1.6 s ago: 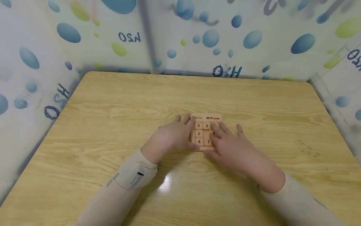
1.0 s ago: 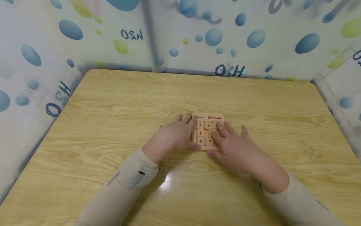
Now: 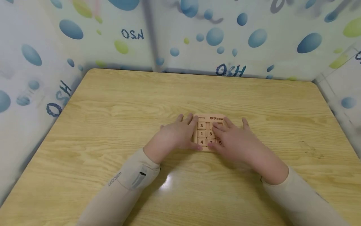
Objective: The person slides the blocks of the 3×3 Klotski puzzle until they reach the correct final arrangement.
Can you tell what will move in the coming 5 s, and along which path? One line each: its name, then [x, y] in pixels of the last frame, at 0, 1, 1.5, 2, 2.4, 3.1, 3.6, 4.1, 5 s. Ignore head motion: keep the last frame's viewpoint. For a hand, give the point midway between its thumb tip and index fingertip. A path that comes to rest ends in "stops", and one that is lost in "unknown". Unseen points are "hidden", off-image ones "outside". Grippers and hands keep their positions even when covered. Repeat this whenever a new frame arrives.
wooden number 1 tile: [202, 134] [202, 130] [202, 125] stops
wooden number 3 tile: [202, 126] [202, 126] [202, 126] [211, 128] [211, 133] [211, 133] [211, 133] [219, 133] hidden
wooden number 6 tile: hidden hidden [219, 133] hidden hidden [219, 132] [219, 126] stops
wooden number 8 tile: [210, 134] [210, 133] [209, 133] [202, 133] [202, 133] [202, 133] [202, 133] [202, 133] hidden
right hand: [207, 135] [196, 139] [201, 144] [203, 140] [210, 134] [210, 141] [209, 135] [209, 141] [196, 138]

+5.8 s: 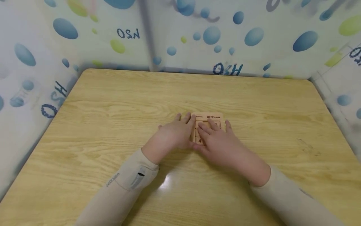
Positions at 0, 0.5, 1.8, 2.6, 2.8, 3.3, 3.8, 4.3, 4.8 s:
wooden number 3 tile: hidden hidden [216, 125] [215, 125] [211, 125] [208, 124] stops
wooden number 6 tile: [211, 125] [208, 125] [208, 127] [208, 132] stops
right hand: [193, 136] [201, 136] [200, 138] [206, 135] [202, 135] [199, 135] [201, 135] [213, 137] [214, 146]

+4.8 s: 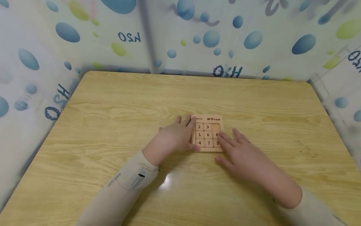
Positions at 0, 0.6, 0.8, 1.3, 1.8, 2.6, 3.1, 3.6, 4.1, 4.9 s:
wooden number 1 tile: [200, 135] [200, 135] [200, 135] [200, 135] [200, 135] [200, 135] [199, 134] [199, 128] stops
wooden number 2 tile: [199, 127] [199, 127] [199, 127] [199, 127] [199, 127] [207, 126] stops
wooden number 3 tile: [208, 127] [208, 127] [208, 127] [208, 126] [211, 126] [214, 126] stops
right hand: [213, 147] [204, 150] [203, 149] [201, 138] [202, 136] [203, 136] [193, 145] [193, 138] [195, 147] [194, 154]

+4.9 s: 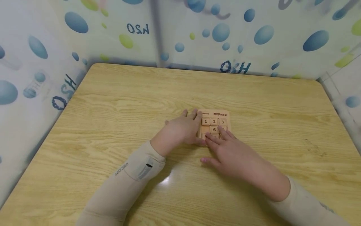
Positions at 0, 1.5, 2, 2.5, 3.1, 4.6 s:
wooden number 4 tile: [206, 137] [206, 129] stops
wooden number 7 tile: hidden [214, 138] [211, 137] [208, 137] stops
right hand: [200, 149] [209, 147] [207, 149] [203, 148] [205, 147] [209, 142]

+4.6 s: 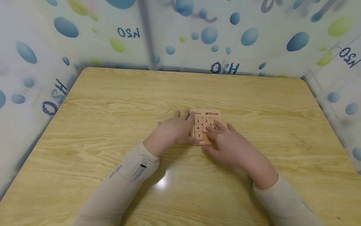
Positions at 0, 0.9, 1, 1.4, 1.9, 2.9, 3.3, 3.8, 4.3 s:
wooden number 5 tile: [215, 137] [215, 137] [215, 137] [215, 137] [215, 137] [215, 137] [216, 136] [216, 135] [216, 129]
wooden number 6 tile: [207, 129] [206, 131] [206, 131] [207, 133] [208, 137] stops
wooden number 8 tile: [215, 129] [215, 129] [215, 129] [215, 129] [215, 129] [214, 129] [208, 128] stops
right hand: [201, 140] [202, 143] [202, 143] [204, 146] [209, 147] [209, 141] [205, 142] [210, 147] [210, 141]

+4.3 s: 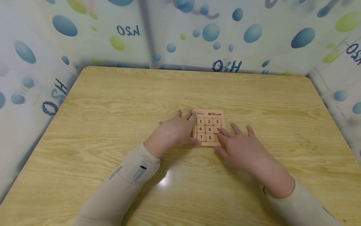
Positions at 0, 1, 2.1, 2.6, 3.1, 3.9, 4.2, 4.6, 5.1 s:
wooden number 5 tile: [218, 129] [217, 129] [210, 129] [209, 129] [209, 129] [209, 129] [209, 129] [209, 136] [209, 137]
wooden number 6 tile: [210, 137] [218, 137] hidden [218, 136] [217, 129] [218, 129] [217, 129] [218, 129] [211, 129]
wooden number 8 tile: [210, 129] [210, 129] [210, 129] [210, 129] [210, 136] [215, 137] stops
right hand: [212, 141] [210, 147] [205, 139] [209, 144] [201, 149] [209, 142] [207, 141] [203, 146] [205, 139]

